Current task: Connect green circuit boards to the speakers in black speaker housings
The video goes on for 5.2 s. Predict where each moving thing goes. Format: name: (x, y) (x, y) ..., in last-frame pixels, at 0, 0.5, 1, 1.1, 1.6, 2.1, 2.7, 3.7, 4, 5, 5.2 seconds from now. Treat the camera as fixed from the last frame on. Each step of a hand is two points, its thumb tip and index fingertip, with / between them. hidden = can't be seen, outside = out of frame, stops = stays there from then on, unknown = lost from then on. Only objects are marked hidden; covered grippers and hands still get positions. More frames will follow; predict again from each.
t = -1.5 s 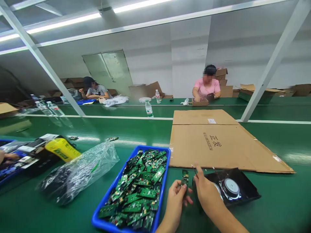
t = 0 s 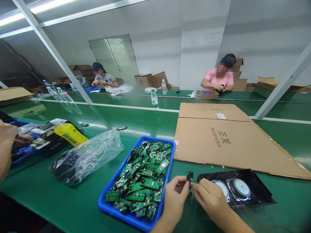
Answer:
black speaker housing: (236, 189) (233, 190) (224, 194) (223, 196) (228, 198) stops
green circuit board: (190, 182) (193, 188) (204, 202) (203, 201) (201, 197) (201, 196) (199, 194) (206, 185) (209, 185) (211, 187) (206, 186)
left hand: (189, 182)/(189, 181) (194, 186)/(191, 179) (207, 196)/(200, 190) (207, 196)/(200, 190) (204, 194)/(197, 187) (204, 193)/(196, 190) (205, 195)/(197, 195) (209, 184)/(209, 180) (211, 186)/(213, 181) (216, 186)/(215, 185) (212, 184)/(210, 184)
right hand: (198, 185)/(193, 189) (215, 191)/(209, 170) (234, 215)/(227, 173) (230, 216)/(226, 178) (234, 193)/(232, 191) (230, 188)/(221, 183) (218, 185)/(214, 187) (215, 184)/(214, 192) (216, 184)/(215, 192) (221, 187)/(217, 184) (233, 199)/(224, 186)

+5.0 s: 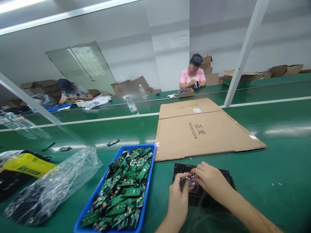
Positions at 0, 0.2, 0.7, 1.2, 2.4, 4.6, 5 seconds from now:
black speaker housing: (203, 185) (203, 185) (203, 185) (203, 185) (203, 185) (191, 115) hidden
green circuit board: (187, 179) (182, 179) (180, 179) (184, 179) (186, 180) hidden hidden
green circuit board: (113, 142) (113, 142) (113, 142) (113, 142) (113, 142) (113, 142) (128, 140)
left hand: (188, 177)/(190, 176) (185, 176)/(186, 177) (183, 174)/(182, 176) (185, 176)/(184, 178) (187, 178)/(189, 177) (116, 151)/(118, 150) (128, 144)/(128, 141)
right hand: (196, 176)/(193, 175) (206, 184)/(198, 175) (196, 180)/(196, 181) (194, 175)/(193, 180) (195, 174)/(191, 174) (192, 122)/(193, 120) (192, 135)/(188, 129)

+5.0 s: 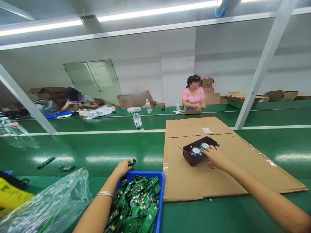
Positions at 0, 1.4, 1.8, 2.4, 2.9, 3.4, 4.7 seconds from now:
black speaker housing: (200, 150) outside stops
green circuit board: (131, 162) outside outside outside outside outside outside
left hand: (130, 166)/(130, 162) outside/(208, 228) outside outside/(202, 232) outside/(188, 215) outside/(193, 225) outside

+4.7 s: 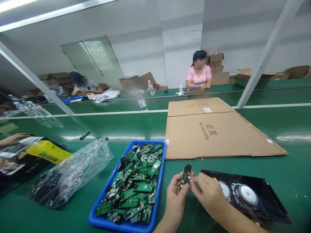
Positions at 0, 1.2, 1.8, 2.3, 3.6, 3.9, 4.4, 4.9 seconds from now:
black speaker housing: (241, 196) (234, 194) (238, 191) stops
green circuit board: (185, 177) (192, 187) (218, 183) (217, 181) (219, 184) (220, 186) (223, 190) (215, 183)
left hand: (188, 184)/(184, 174) (200, 197)/(195, 183) (227, 184)/(224, 180) (224, 180)/(219, 173) (222, 185)/(225, 180) (224, 187)/(230, 182) (226, 192)/(236, 190) (218, 182)/(219, 178)
right hand: (193, 179)/(193, 185) (242, 190)/(230, 186) (234, 188)/(232, 192) (238, 183)/(232, 181) (230, 190)/(226, 196) (229, 187)/(223, 182) (227, 190)/(221, 188) (235, 188)/(228, 179)

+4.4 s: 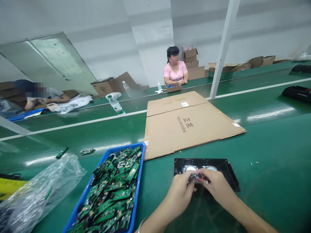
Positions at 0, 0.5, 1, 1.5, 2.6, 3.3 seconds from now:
green circuit board: (194, 177) (187, 173) (193, 175) (189, 173) (190, 174) (192, 176)
left hand: (195, 179)/(204, 175) (189, 171)/(192, 167) (196, 176)/(200, 172) (191, 173)/(194, 172) (191, 172)/(191, 173) (194, 175)/(194, 175)
right hand: (198, 176)/(194, 176) (203, 173)/(198, 166) (198, 172)/(197, 172) (201, 171)/(199, 175) (201, 173)/(197, 175) (201, 174)/(199, 178)

